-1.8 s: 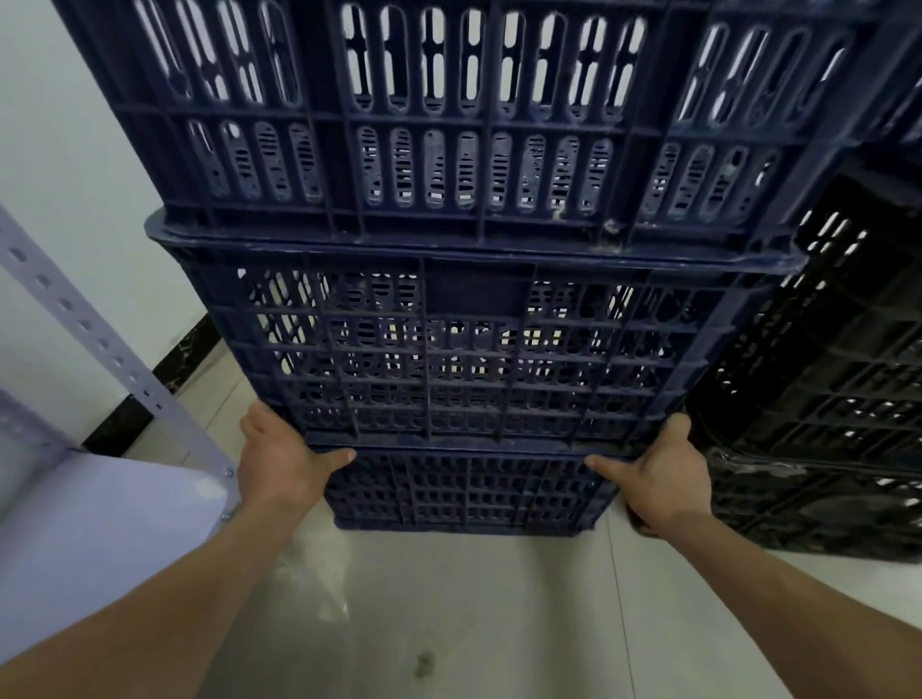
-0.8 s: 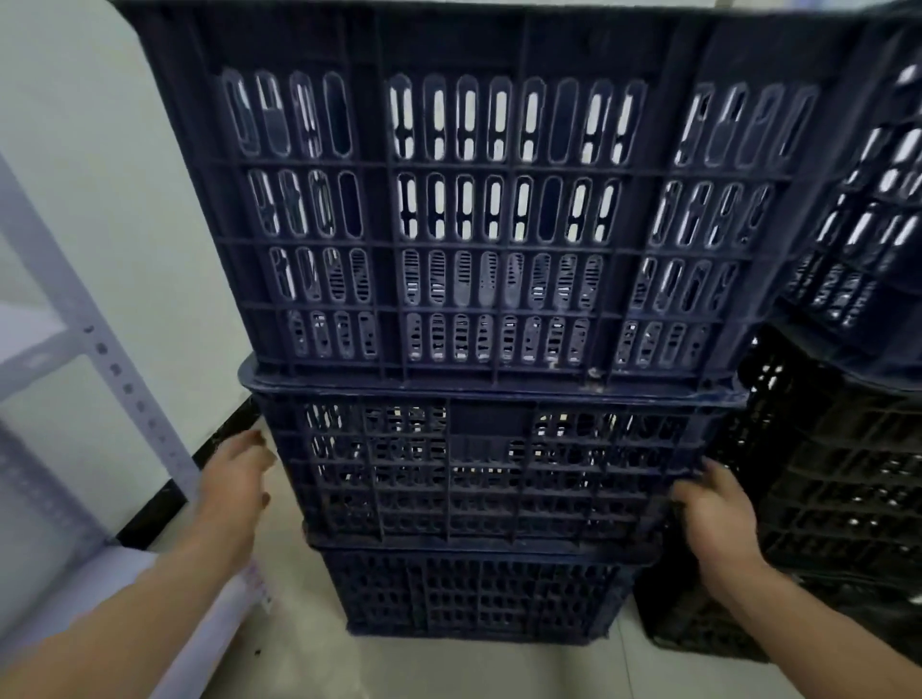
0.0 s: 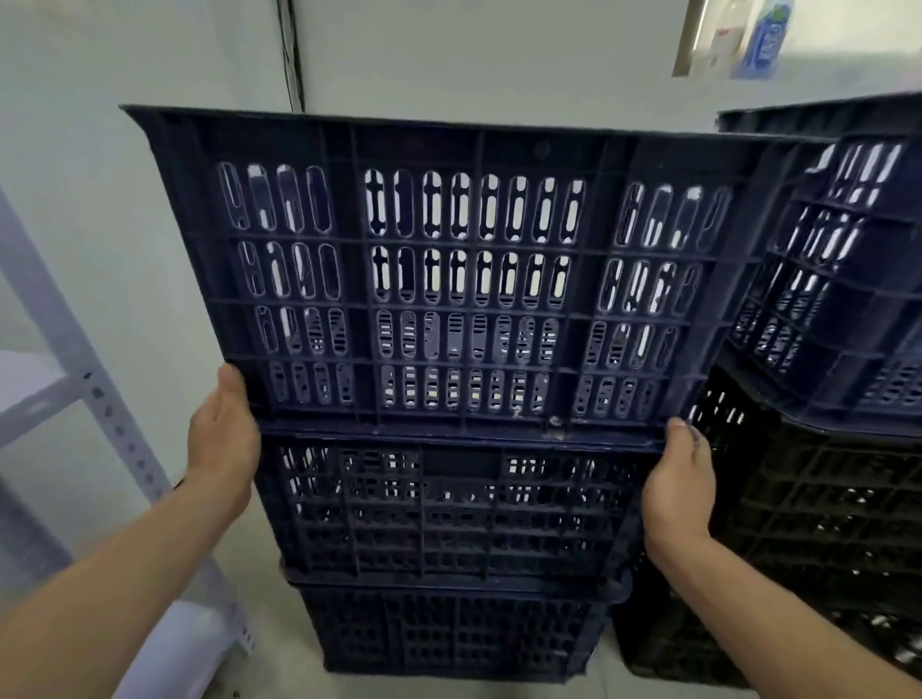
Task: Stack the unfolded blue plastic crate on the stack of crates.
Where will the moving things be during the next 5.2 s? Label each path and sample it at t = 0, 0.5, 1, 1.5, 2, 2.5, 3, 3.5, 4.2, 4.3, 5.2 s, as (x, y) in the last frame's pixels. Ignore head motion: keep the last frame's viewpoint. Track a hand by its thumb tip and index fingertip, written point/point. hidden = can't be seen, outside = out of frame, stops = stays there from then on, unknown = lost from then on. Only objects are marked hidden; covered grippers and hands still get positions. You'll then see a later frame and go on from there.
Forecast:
stack of three blue plastic crates: (461, 386) (464, 387) (468, 328) (448, 315) stops
stack of one blue and two black plastic crates: (821, 404) (821, 404) (821, 404) (821, 404) (821, 404) (821, 404) (821, 404) (821, 404) (798, 372) (783, 370) (774, 366)
left hand: (219, 358)/(258, 376) (219, 344)/(254, 377) (130, 173)/(180, 239) outside outside outside outside outside (897, 393)/(757, 406) (873, 424)/(742, 418) (801, 399)/(740, 406)
right hand: (686, 421)/(681, 413) (677, 423)/(686, 425) (633, 317)/(723, 335) outside outside outside outside outside outside outside outside

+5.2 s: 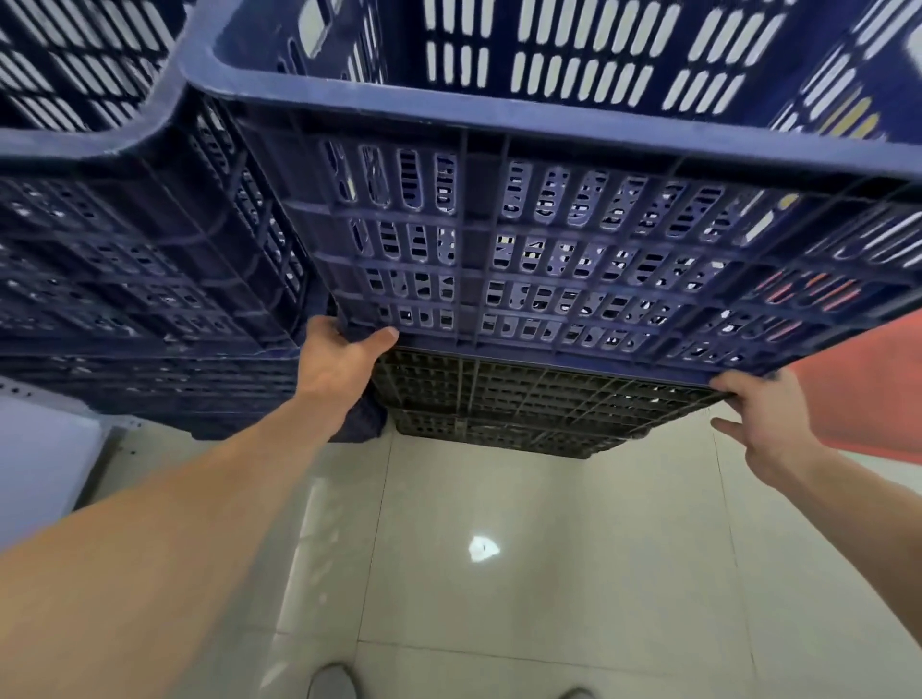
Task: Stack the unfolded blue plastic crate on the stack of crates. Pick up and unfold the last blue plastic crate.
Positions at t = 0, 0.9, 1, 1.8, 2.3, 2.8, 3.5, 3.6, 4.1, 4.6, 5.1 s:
stack of one blue and two black plastic crates: (562, 209) (553, 211) (556, 213) (568, 216) (572, 226) (573, 240) (507, 253) stops
left hand: (391, 320)/(352, 319) (368, 335)/(322, 338) (369, 336)/(324, 338) (361, 344)/(347, 315) (357, 355)/(336, 331) (238, 271)/(215, 246) unknown
right hand: (708, 379)/(727, 356) (694, 382)/(716, 358) (694, 383)/(715, 360) (671, 370)/(705, 348) (675, 378)/(695, 355) (568, 373)/(579, 351) unknown

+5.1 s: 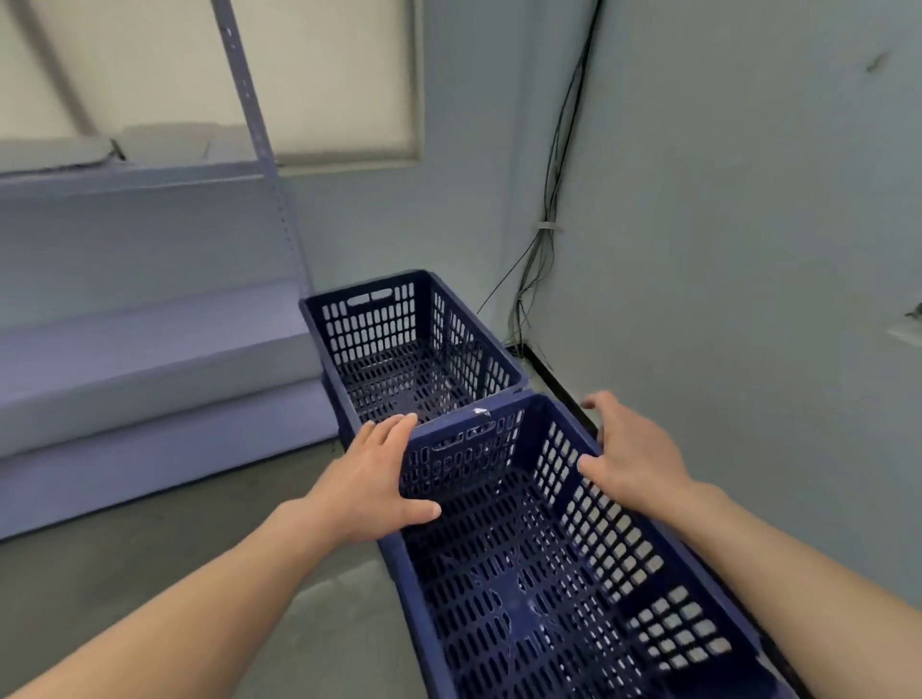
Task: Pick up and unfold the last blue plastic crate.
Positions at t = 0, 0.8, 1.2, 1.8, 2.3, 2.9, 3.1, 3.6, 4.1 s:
stack of one blue and two black plastic crates: (555, 569) (555, 569) (555, 569) (555, 569) (555, 569) (555, 569) (555, 569) (555, 569) (479, 553)
left hand: (442, 506)/(414, 409) (420, 478)/(370, 438) (389, 421)/(365, 424) (358, 436)/(366, 435) (341, 435)/(339, 437) (341, 434)/(325, 433) (337, 437)/(321, 431) (363, 444)/(321, 461) (424, 538)/(404, 548)
right hand: (588, 459)/(580, 415) (519, 412)/(516, 356) (500, 380)/(501, 353) (486, 386)/(507, 358) (492, 380)/(493, 373) (487, 380)/(487, 362) (487, 379)/(487, 361) (486, 385)/(497, 340) (555, 468)/(557, 409)

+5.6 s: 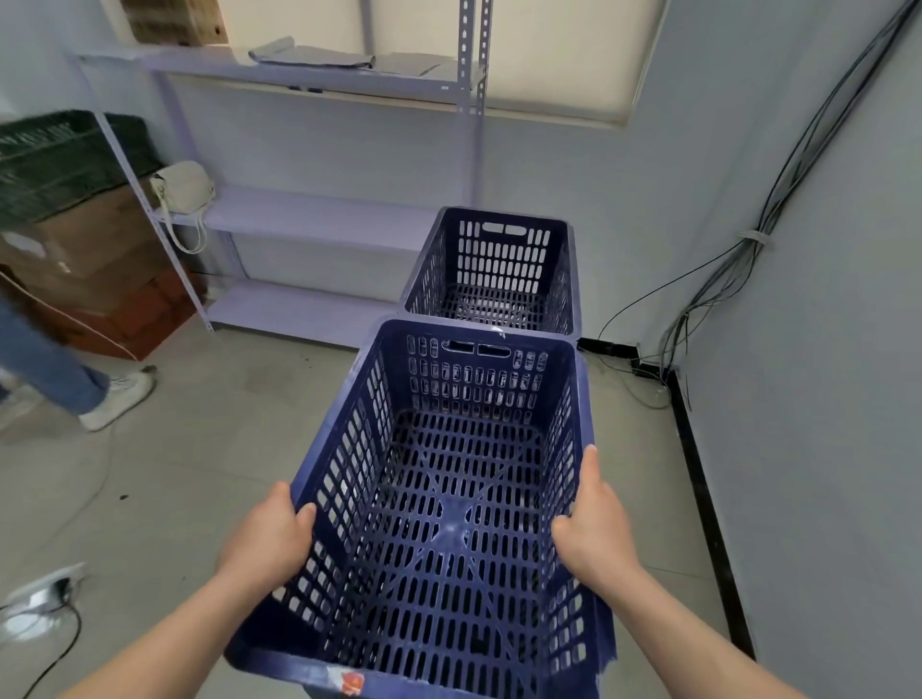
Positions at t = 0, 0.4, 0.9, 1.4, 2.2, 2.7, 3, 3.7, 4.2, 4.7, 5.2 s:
stack of one blue and two black plastic crates: (454, 512) (456, 508) (458, 507) (462, 511) (476, 502) stops
left hand: (304, 498)/(296, 506) (307, 484)/(301, 491) (309, 477)/(302, 488) (309, 474)/(300, 488) (302, 510)/(290, 451) (238, 477)/(234, 396) (184, 483)/(168, 349) outside (40, 469)/(43, 227) (303, 339)/(287, 259) (389, 313)/(369, 290)
right hand: (569, 517)/(596, 438) (565, 517)/(593, 438) (564, 510)/(593, 433) (560, 509)/(592, 436) (480, 532)/(526, 447) (428, 505)/(485, 388) (390, 503)/(477, 336) (239, 484)/(438, 171) (303, 432)/(475, 196) (482, 338)/(558, 249) (535, 328)/(579, 298)

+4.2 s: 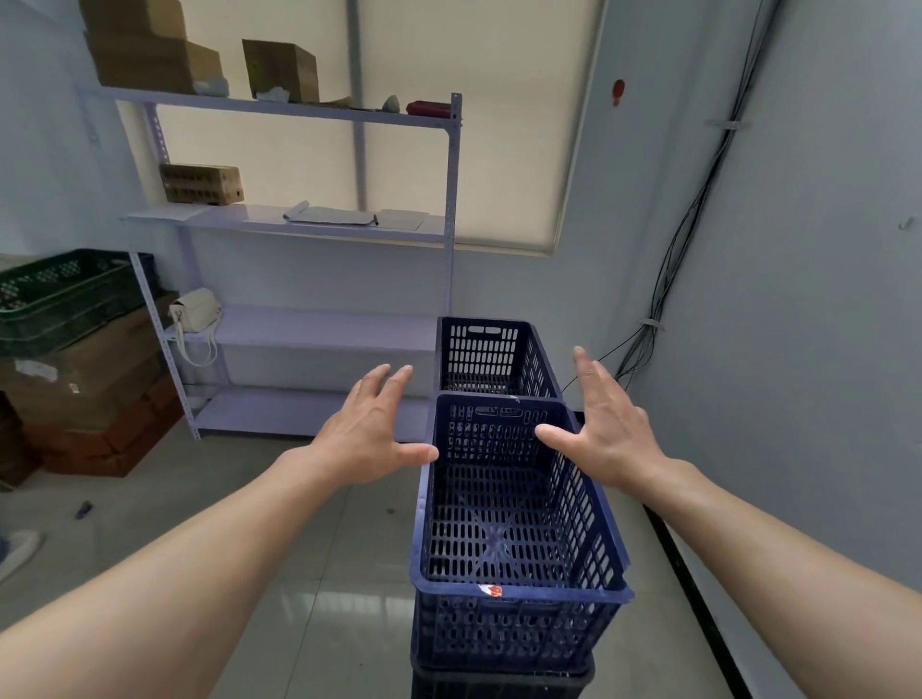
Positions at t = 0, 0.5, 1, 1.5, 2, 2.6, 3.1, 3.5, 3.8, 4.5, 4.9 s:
stack of one blue and two black plastic crates: (507, 551) (507, 551) (507, 551) (501, 522) (497, 528) (497, 530) (497, 532) (502, 550) (502, 550) (502, 550) (504, 560)
left hand: (438, 449)/(406, 359) (449, 406)/(426, 364) (452, 393)/(431, 380) (440, 389)/(442, 397) (433, 393)/(440, 398) (434, 392)/(441, 397) (436, 386)/(439, 398) (456, 395)/(437, 379) (444, 424)/(421, 405) (446, 530)/(410, 498) (455, 602)/(445, 567)
right hand: (535, 422)/(581, 341) (543, 396)/(570, 349) (543, 394)/(563, 373) (547, 394)/(546, 399) (557, 398)/(553, 391) (558, 398)/(555, 393) (552, 393)/(553, 395) (533, 401)/(546, 380) (543, 428)/(561, 401) (566, 553)/(583, 505) (551, 611)/(552, 571)

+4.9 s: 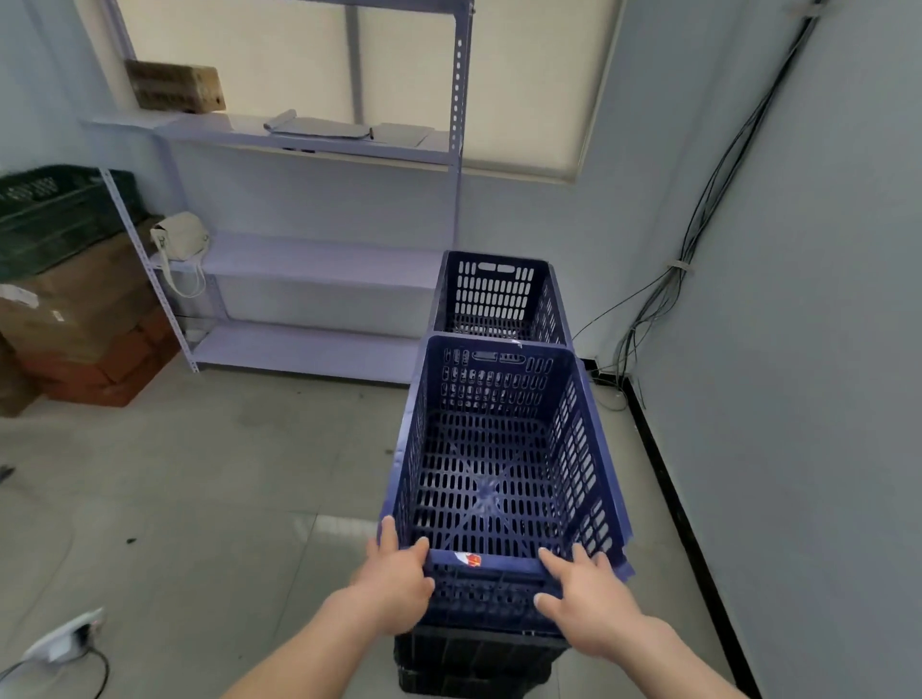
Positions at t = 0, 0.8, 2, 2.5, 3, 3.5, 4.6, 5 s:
stack of one blue and two black plastic crates: (497, 512) (496, 510) (534, 480) stops
left hand: (426, 573)/(420, 531) (393, 559)/(407, 555) (365, 331)/(345, 297) (314, 274)/(321, 252) (333, 218)/(348, 216) (390, 215)/(405, 205) (378, 271)/(427, 254) (408, 317)/(448, 309)
right hand: (536, 588)/(542, 541) (535, 562)/(549, 584) (459, 347)/(508, 292) (405, 288)/(452, 246) (408, 254)/(448, 224) (446, 234)/(488, 215) (398, 308)/(441, 312) (415, 360)/(437, 375)

